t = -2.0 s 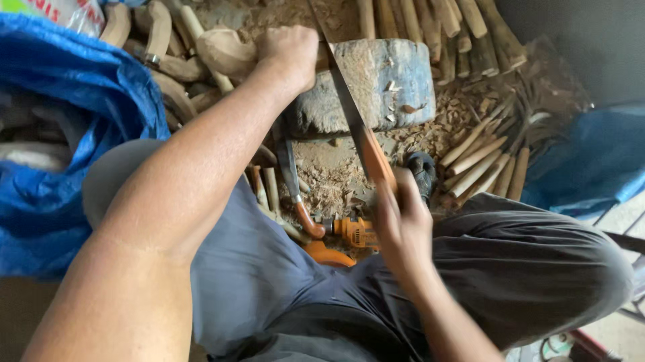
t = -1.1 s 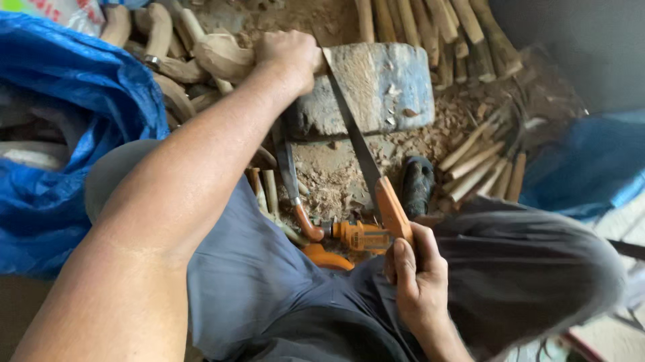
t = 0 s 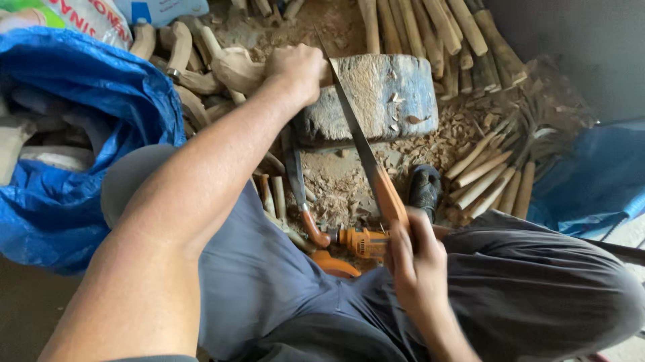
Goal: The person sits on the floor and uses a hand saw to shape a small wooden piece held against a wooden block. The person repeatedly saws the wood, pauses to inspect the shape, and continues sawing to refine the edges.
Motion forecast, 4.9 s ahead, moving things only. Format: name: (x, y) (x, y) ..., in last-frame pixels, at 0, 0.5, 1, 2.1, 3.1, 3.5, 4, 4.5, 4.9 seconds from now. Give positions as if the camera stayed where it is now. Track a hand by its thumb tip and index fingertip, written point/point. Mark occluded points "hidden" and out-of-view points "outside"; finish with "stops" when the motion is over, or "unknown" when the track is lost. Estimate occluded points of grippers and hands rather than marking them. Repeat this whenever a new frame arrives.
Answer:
carved wooden handle blank: (262, 72) (259, 61) (258, 57) (252, 59) (265, 67) (279, 81) (266, 77) (268, 63) (265, 79)
hand saw with orange and blue handle: (369, 161) (364, 147) (362, 143) (337, 53) (347, 72) (377, 170) (362, 150) (363, 125) (341, 85)
left hand: (302, 85)/(294, 77) (299, 80)/(291, 71) (301, 72)/(298, 68) (297, 69)/(299, 62) (305, 78)/(304, 64) (315, 93)/(305, 87) (310, 79)/(306, 75) (308, 73)/(302, 69) (302, 71)/(299, 62)
right hand: (389, 213)/(384, 206) (386, 213)/(383, 211) (386, 198)/(382, 199) (352, 109)/(353, 119) (366, 125)/(369, 134) (398, 209)/(396, 215) (383, 209)/(385, 204) (382, 188)/(382, 189) (360, 124)/(365, 131)

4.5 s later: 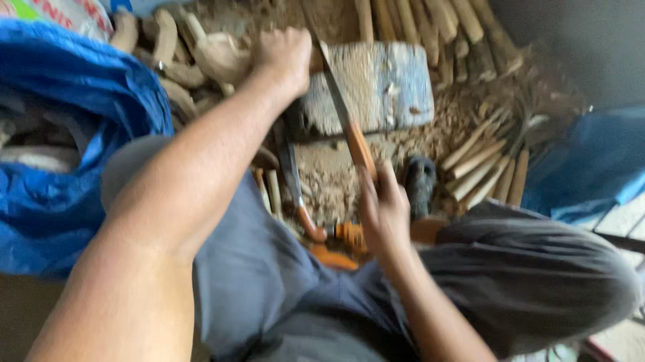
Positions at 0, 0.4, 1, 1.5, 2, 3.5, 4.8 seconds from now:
carved wooden handle blank: (250, 58) (248, 76) (241, 49) (240, 54) (235, 77) (242, 77) (242, 71)
hand saw with orange and blue handle: (347, 121) (323, 81) (328, 86) (320, 64) (314, 86) (348, 174) (327, 110)
left hand: (291, 69)/(285, 65) (285, 67)/(282, 58) (277, 57)/(282, 43) (285, 65)/(282, 45) (269, 81)/(273, 79) (279, 75)/(280, 75) (284, 79)/(283, 70)
right hand: (366, 184)/(367, 185) (343, 120)/(348, 127) (343, 142)/(351, 146) (339, 124)/(341, 131) (326, 147)/(333, 141) (361, 220)/(363, 209) (343, 172)/(350, 166)

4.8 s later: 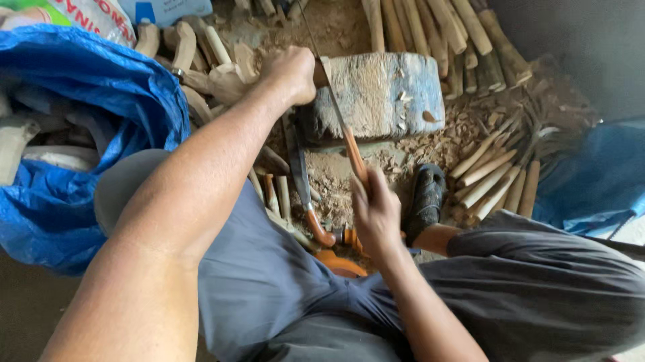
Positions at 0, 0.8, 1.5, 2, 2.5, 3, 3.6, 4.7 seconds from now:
carved wooden handle blank: (260, 80) (257, 95) (244, 87) (251, 82) (248, 79) (246, 80) (249, 82) (305, 94)
hand saw with orange and blue handle: (342, 121) (339, 124) (371, 188) (354, 106) (347, 116) (354, 135) (365, 167) (400, 121)
left hand: (300, 89)/(299, 80) (296, 89)/(301, 82) (277, 88)/(280, 76) (282, 81)/(289, 78) (289, 86)/(294, 80) (296, 89)/(298, 74) (287, 75)/(292, 77) (343, 97)/(323, 50)
right hand: (356, 182)/(363, 175) (351, 179)/(356, 184) (381, 249)/(385, 231) (338, 157)/(346, 155) (349, 176)/(355, 175) (356, 191)/(362, 188) (370, 231)/(373, 221) (374, 184)/(382, 172)

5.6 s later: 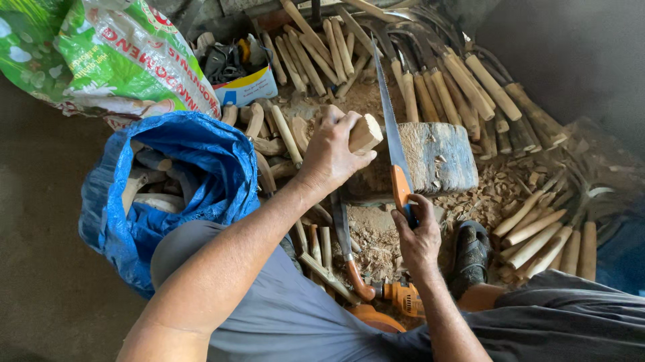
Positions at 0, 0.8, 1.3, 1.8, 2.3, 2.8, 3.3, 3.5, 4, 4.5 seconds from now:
carved wooden handle blank: (348, 144) (342, 167) (354, 169) (339, 150) (326, 145) (331, 136) (310, 107) (318, 124) (326, 175) (316, 176)
hand saw with orange and blue handle: (396, 153) (394, 153) (402, 150) (363, 155) (294, 168) (297, 137) stops
machete with reddish wooden handle: (341, 229) (341, 229) (341, 229) (341, 229) (341, 229) (338, 217) (356, 249) (405, 211) (394, 147) (372, 148)
left hand: (373, 157)/(358, 124) (368, 141)/(349, 122) (375, 139)/(358, 133) (358, 114)/(348, 113) (342, 112)/(333, 107) (358, 127)/(335, 87) (333, 108)/(322, 78) (333, 128)/(318, 112) (345, 170)/(347, 166) (328, 172)/(336, 171)
right hand: (395, 214)/(411, 198) (387, 216)/(397, 207) (403, 217)/(406, 203) (370, 232)/(379, 206) (295, 207)/(314, 177) (342, 260)/(359, 240) (392, 307)/(393, 281) (424, 278)/(419, 274) (400, 217)/(392, 221) (379, 217)/(377, 219)

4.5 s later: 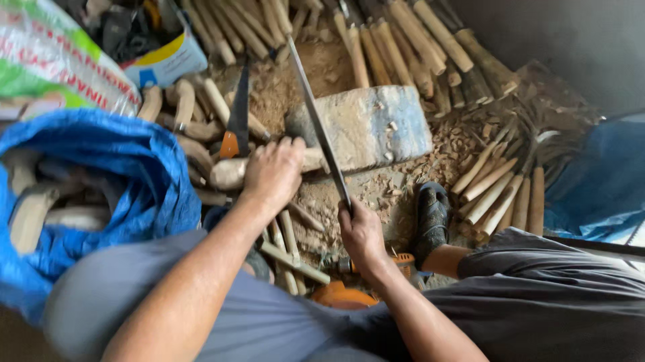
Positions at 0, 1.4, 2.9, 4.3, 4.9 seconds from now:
machete with reddish wooden handle: (324, 146) (324, 152) (369, 138) (324, 139) (388, 129)
right hand: (342, 207)/(341, 209) (341, 201)/(341, 205) (364, 202)/(359, 201) (345, 204)/(341, 204) (361, 197)/(354, 200)

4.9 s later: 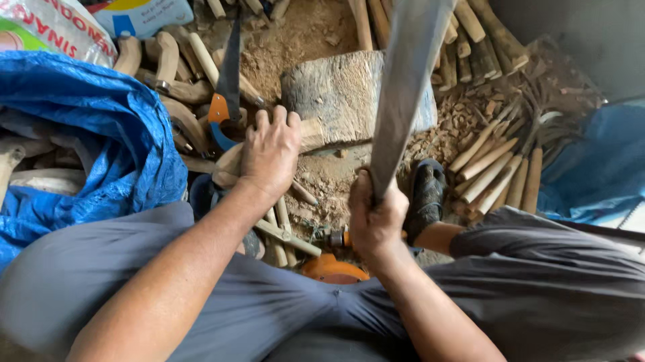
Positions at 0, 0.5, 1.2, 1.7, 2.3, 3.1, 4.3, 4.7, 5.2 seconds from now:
carved wooden handle blank: (268, 150) (267, 151) (265, 159) (266, 150) (266, 157) (265, 160) (300, 148) (322, 155) (325, 130)
machete with reddish wooden handle: (398, 106) (346, 128) (332, 131) (327, 116) (386, 109) (373, 108) (332, 129) (351, 119) (355, 119)
left hand: (278, 140)/(283, 130) (280, 145)/(283, 132) (273, 145)/(284, 125) (270, 148)/(283, 139) (274, 149)/(285, 131) (271, 150)/(282, 126) (308, 162)/(300, 128) (331, 145)/(328, 116) (308, 98)/(312, 87)
right hand: (361, 178)/(354, 181) (352, 186)/(351, 158) (342, 191)/(343, 197) (344, 188)/(343, 183) (353, 186)/(349, 190) (357, 192)/(354, 191) (349, 184)/(349, 182) (358, 166)/(366, 131) (349, 172)/(355, 139)

